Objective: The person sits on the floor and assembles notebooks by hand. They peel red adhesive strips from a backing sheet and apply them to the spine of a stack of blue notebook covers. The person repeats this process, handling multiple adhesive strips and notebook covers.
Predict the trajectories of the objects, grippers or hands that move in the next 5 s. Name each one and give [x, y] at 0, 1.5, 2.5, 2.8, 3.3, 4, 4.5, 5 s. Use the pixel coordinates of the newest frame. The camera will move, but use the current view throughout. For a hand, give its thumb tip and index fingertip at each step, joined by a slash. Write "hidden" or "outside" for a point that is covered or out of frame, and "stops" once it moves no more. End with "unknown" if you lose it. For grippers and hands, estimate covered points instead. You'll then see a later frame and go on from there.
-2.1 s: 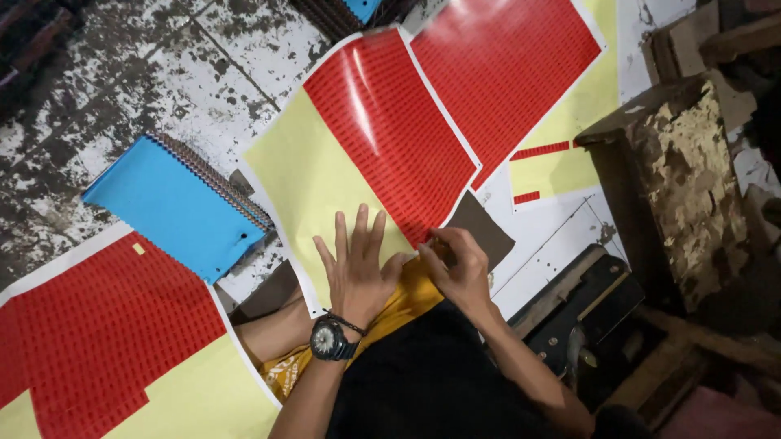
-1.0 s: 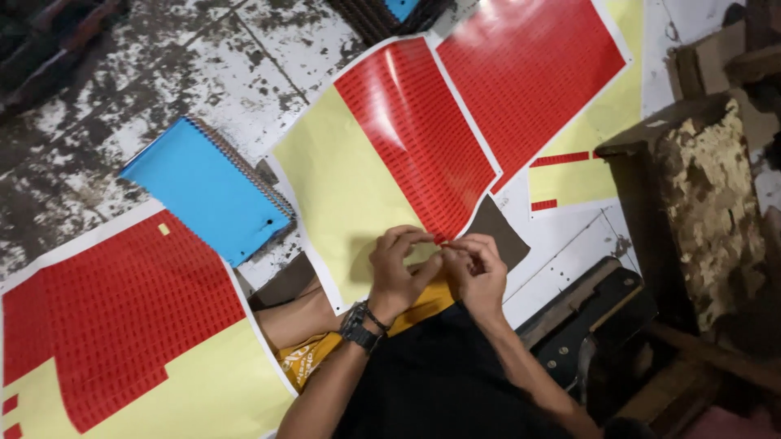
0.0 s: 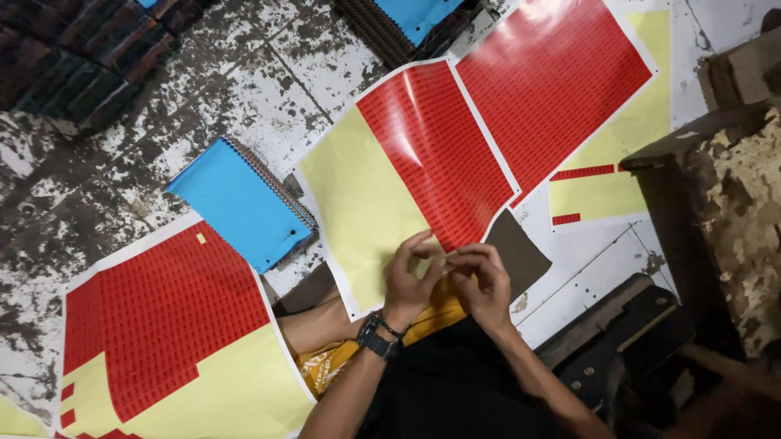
small red adhesive strip: hidden [412, 224] [418, 224] [407, 217] [402, 218] stops
small red adhesive strip: hidden hidden [403, 211] [394, 208] [390, 211] stops
left hand: [445, 260]/[433, 231] [425, 246]/[405, 220] [428, 244]/[407, 216] [418, 240]/[397, 216] [402, 237]/[388, 217] [371, 240]/[373, 219] stops
right hand: [453, 268]/[450, 261] [443, 247]/[458, 232] [443, 239]/[455, 230] [445, 237]/[453, 236] [449, 239]/[450, 240] [446, 237]/[448, 231] [390, 292]/[407, 266] [440, 229]/[450, 224]

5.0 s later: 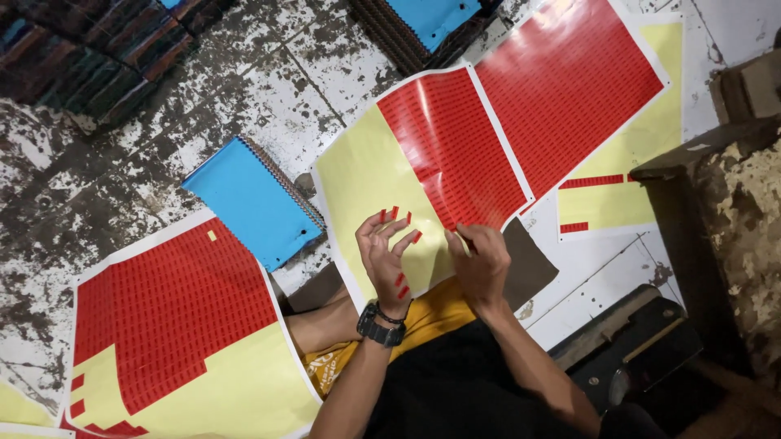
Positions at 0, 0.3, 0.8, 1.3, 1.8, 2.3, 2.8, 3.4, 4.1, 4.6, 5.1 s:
small red adhesive strip: hidden hidden hidden [238, 269] [203, 196] [203, 181] hidden hidden hidden hidden hidden
small red adhesive strip: [416, 237] [412, 230] [354, 226] [217, 252] hidden hidden hidden [197, 197] [197, 197] [207, 177] [206, 179]
small red adhesive strip: [409, 217] [402, 211] [340, 204] hidden hidden hidden hidden hidden hidden hidden hidden
small red adhesive strip: [394, 212] [386, 205] [327, 205] hidden hidden hidden hidden hidden hidden hidden hidden
small red adhesive strip: [399, 279] [391, 268] [341, 276] hidden hidden hidden hidden hidden hidden hidden hidden
small red adhesive strip: [403, 291] [395, 282] [346, 289] hidden hidden hidden hidden hidden hidden hidden hidden
left hand: [377, 236]/[382, 216] [368, 229]/[373, 209] [308, 234]/[317, 212] [205, 271]/[240, 264] [191, 237]/[193, 226] [198, 216]/[199, 200] [207, 216]/[198, 187] [197, 219]/[172, 181] [191, 222]/[167, 185] [190, 212]/[199, 191] [183, 216]/[179, 186]
right hand: [448, 232]/[458, 227] [436, 249]/[439, 245] [363, 269]/[368, 249] [252, 264]/[246, 266] [214, 195]/[218, 194] [212, 179]/[212, 181] [222, 167]/[213, 162] [208, 196]/[202, 193] [216, 191]/[214, 191] [215, 175]/[215, 175] [214, 168]/[219, 171]

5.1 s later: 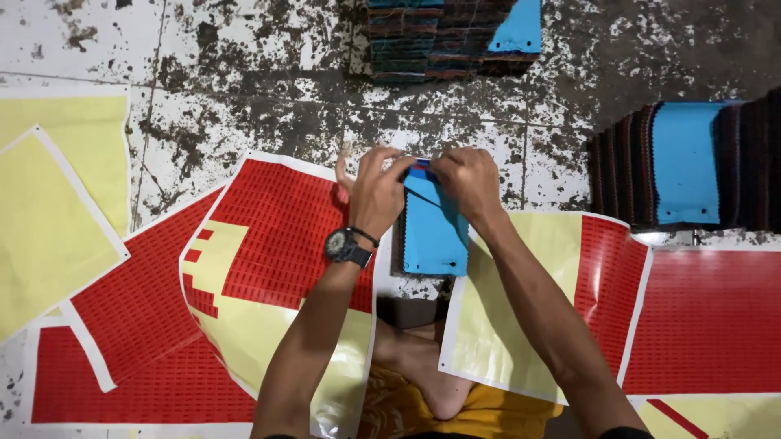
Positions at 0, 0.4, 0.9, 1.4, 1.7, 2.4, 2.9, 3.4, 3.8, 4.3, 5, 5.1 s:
small red adhesive strip: hidden [409, 180] [424, 171] [423, 168] [422, 166] hidden hidden hidden hidden hidden hidden hidden
small red adhesive strip: hidden hidden hidden hidden hidden [394, 203] [395, 205] hidden hidden hidden [417, 190] [427, 173]
left hand: [389, 181]/[414, 162] [388, 179]/[399, 146] [386, 181]/[402, 160] [393, 181]/[416, 170] [395, 177]/[415, 170] [397, 178]/[409, 151] [399, 175]/[411, 153] [387, 177]/[403, 167] [398, 180]/[416, 170] [387, 178]/[402, 157] [410, 149]/[412, 144] [389, 151]/[392, 143]
right hand: [431, 166]/[433, 171] [427, 195]/[424, 188] [432, 174]/[427, 175] [427, 176]/[426, 176] [443, 164]/[439, 155] [427, 190]/[422, 184] [426, 186]/[423, 182] [427, 172]/[425, 173] [426, 177]/[424, 176] [436, 162]/[435, 172] [426, 191]/[422, 189] [437, 178]/[432, 181]

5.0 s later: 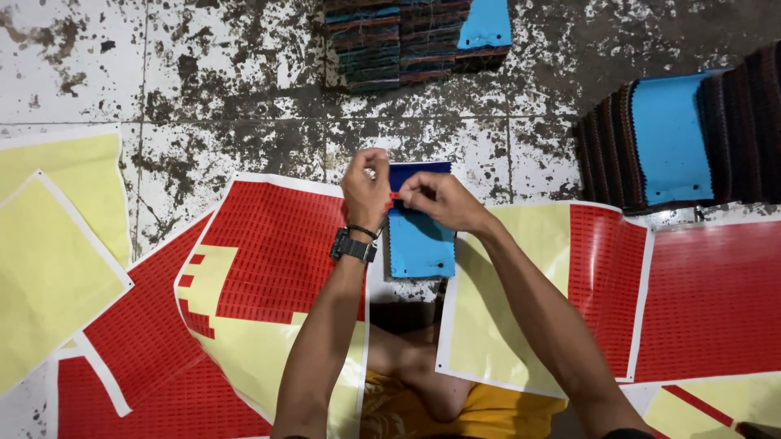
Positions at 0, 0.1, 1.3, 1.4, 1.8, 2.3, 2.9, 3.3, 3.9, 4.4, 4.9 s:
small red adhesive strip: [394, 196] [402, 179] hidden hidden hidden hidden hidden hidden hidden hidden hidden
small red adhesive strip: hidden hidden [366, 210] [365, 209] [393, 199] [397, 171] [396, 171] hidden hidden hidden hidden
small red adhesive strip: hidden hidden [361, 219] [361, 216] hidden hidden hidden [369, 209] [400, 184] [400, 177] [400, 171]
left hand: [383, 156]/[385, 152] [362, 161]/[364, 153] [364, 176]/[370, 157] [367, 162]/[374, 150] [381, 152]/[386, 143] [372, 182]/[382, 175] [369, 181]/[387, 170] [372, 155]/[378, 140] [359, 149]/[361, 137] [381, 181]/[394, 175] [370, 180]/[381, 172]
right hand: [402, 197]/[398, 195] [412, 183]/[408, 186] [410, 169]/[421, 178] [415, 203]/[416, 197] [400, 198]/[396, 198] [408, 174]/[405, 174] [411, 167]/[417, 171] [406, 198]/[401, 191] [407, 188]/[404, 185] [405, 176]/[405, 176] [421, 166]/[421, 170]

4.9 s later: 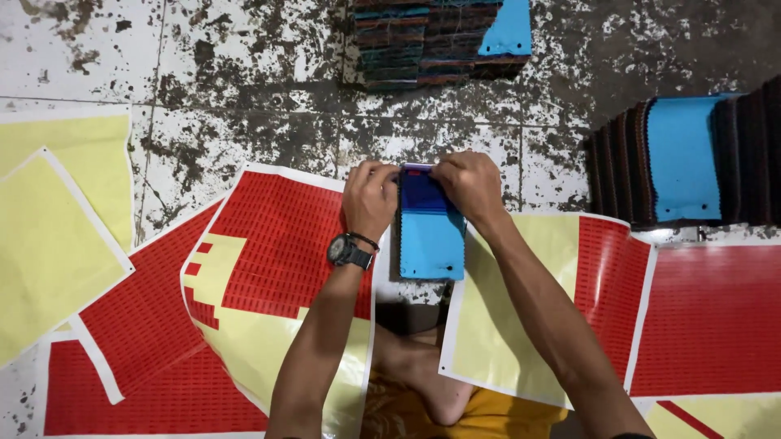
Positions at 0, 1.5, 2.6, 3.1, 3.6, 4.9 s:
red sticker sheet with half-bare yellow backing: [549, 309] [549, 309] [567, 306] [580, 311] stops
small red adhesive strip: hidden hidden hidden [584, 368] [571, 349] hidden
left hand: [386, 180]/[397, 173] [411, 180]/[417, 182] [555, 374]/[570, 352] [586, 379]/[580, 357] [568, 360]/[569, 347] [558, 357]/[553, 310]
right hand: [436, 169]/[437, 174] [430, 280]/[424, 267] [572, 367]/[588, 368] [584, 380]/[591, 374] [563, 354]/[578, 359] [571, 354]/[579, 353]

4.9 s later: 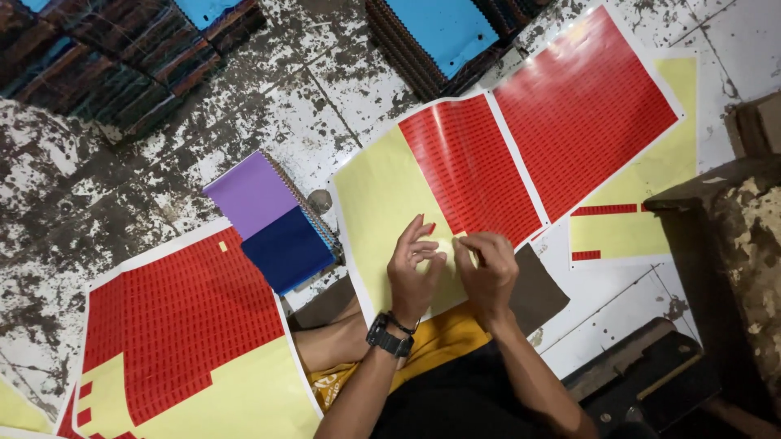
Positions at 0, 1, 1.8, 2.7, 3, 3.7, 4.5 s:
small red adhesive strip: hidden [425, 234] [417, 233] [415, 233] [399, 224] [211, 249] hidden
small red adhesive strip: [430, 228] [408, 216] [400, 220] [398, 220] [380, 212] [193, 238] hidden
left hand: [443, 255]/[417, 219] [406, 234]/[396, 208] [386, 234]/[385, 211] [379, 233]/[382, 212] [362, 227]/[364, 206] [170, 260]/[211, 242] [211, 226]/[214, 215]
right hand: [458, 242]/[461, 238] [414, 288]/[423, 279] [447, 237]/[454, 237] [450, 219]/[457, 221] [396, 290]/[404, 286] [223, 247]/[215, 241] [228, 202]/[227, 200]

